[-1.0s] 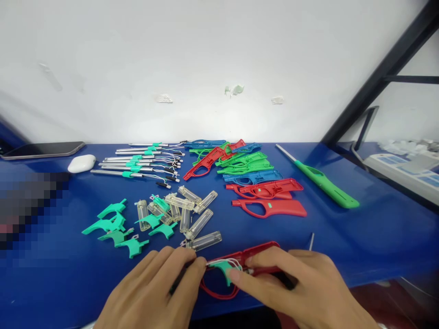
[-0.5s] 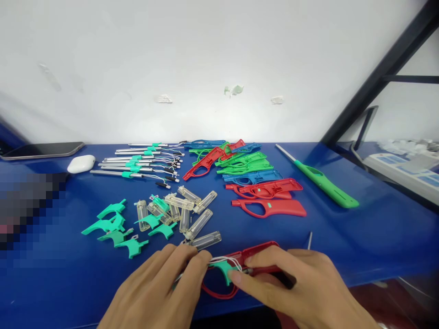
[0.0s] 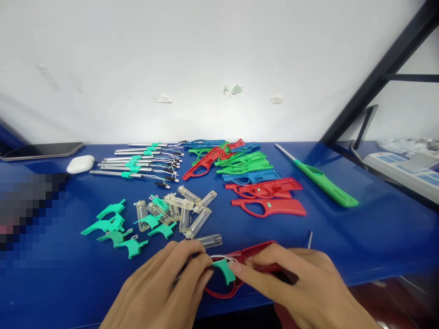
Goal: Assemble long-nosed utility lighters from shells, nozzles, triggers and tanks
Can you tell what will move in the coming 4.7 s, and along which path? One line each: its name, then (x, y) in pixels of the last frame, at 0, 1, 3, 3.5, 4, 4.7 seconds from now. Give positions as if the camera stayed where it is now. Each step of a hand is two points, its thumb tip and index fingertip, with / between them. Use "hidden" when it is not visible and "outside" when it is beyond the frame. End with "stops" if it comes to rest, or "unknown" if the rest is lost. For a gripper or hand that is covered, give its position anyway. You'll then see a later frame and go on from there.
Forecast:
left hand: (197, 272)/(211, 263) (202, 273)/(219, 257) unknown
right hand: (257, 282)/(228, 267) (267, 277)/(234, 262) (265, 268)/(237, 268) (263, 272)/(236, 257) (261, 273)/(234, 263) (264, 283)/(234, 258)

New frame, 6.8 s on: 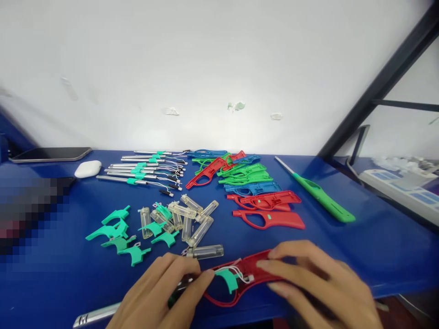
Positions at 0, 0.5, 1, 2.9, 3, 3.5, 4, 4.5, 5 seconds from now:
clear fuel tank: (183, 210) (183, 210) (183, 210) (98, 174) (101, 174) (101, 165) (113, 171) (120, 172) (122, 193)
small white valve lever: (185, 252) (185, 252) (185, 252) (185, 252) (185, 252) hidden hidden hidden (188, 179)
red shell cover with sticker: (271, 218) (271, 221) (272, 223) hidden hidden hidden (257, 233) stops
right hand: (283, 275)/(264, 265) (296, 237)/(283, 225) (315, 242)/(294, 223) (202, 218)/(199, 229) (197, 221)/(197, 231) (177, 265)/(187, 267) (195, 249)/(186, 256) (215, 252)/(184, 255) (176, 168)/(185, 186)

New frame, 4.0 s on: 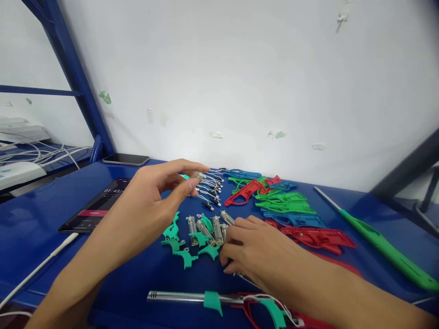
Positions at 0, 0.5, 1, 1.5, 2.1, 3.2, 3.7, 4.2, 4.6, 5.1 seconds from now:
clear fuel tank: (192, 182) (196, 184) (199, 201) (209, 212) (219, 208) (220, 198) (220, 202) (227, 211) (230, 215) (229, 216)
small white valve lever: hidden hidden (246, 197) (240, 200) (250, 192) (245, 195) (246, 201) (250, 208) (252, 212) (248, 213)
left hand: (201, 181)/(208, 177) (204, 183)/(211, 177) (223, 194)/(223, 203) (245, 204)/(247, 220) (237, 206)/(250, 199) (238, 194)/(244, 199) (233, 200)/(240, 203) (238, 210)/(244, 216) (237, 212)/(241, 221) (230, 210)/(237, 221)
right hand: (234, 268)/(227, 272) (254, 277)/(226, 270) (240, 187)/(242, 203) (236, 196)/(237, 208) (242, 184)/(244, 192) (245, 195)/(245, 192) (247, 193)/(245, 190) (253, 192)/(252, 194) (261, 193)/(262, 204) (257, 199)/(264, 216)

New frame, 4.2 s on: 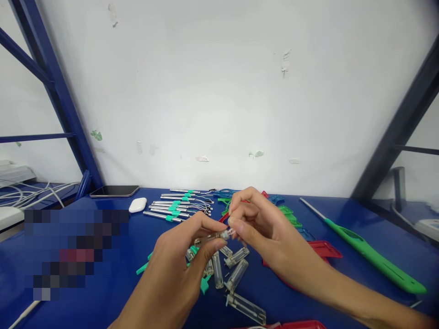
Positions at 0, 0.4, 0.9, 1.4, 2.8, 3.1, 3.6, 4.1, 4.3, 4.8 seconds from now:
clear fuel tank: (211, 238) (214, 241) (215, 242) (239, 256) (328, 322) (313, 325) outside outside stops
small white valve lever: (230, 232) (232, 237) (230, 237) (229, 236) (307, 316) (294, 319) (297, 328) (298, 328) (299, 326) (299, 323)
left hand: (220, 236)/(227, 241) (220, 237)/(224, 247) (215, 236)/(221, 247) (240, 245)/(229, 249) (263, 304)/(272, 328) (263, 305)/(279, 324) (270, 314)/outside (279, 318)/outside (285, 320)/outside (278, 318)/outside
right hand: (229, 217)/(230, 219) (234, 219)/(237, 228) (236, 223)/(242, 240) (238, 270)/(235, 227) (326, 298)/(316, 311) (302, 300)/(301, 320) (305, 296)/outside (307, 298)/outside (307, 299)/(305, 324) (312, 308)/(303, 324)

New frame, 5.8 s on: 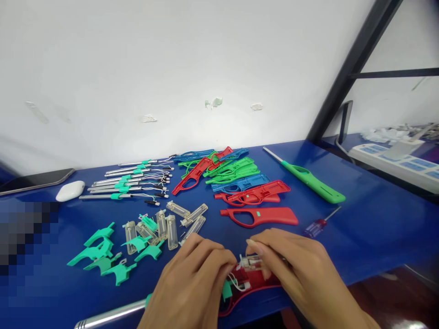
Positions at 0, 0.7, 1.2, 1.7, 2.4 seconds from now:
left hand: (223, 255)/(239, 269) (224, 258)/(237, 273) (229, 262)/(240, 268) (219, 271)/(238, 273) (218, 267)/(236, 273)

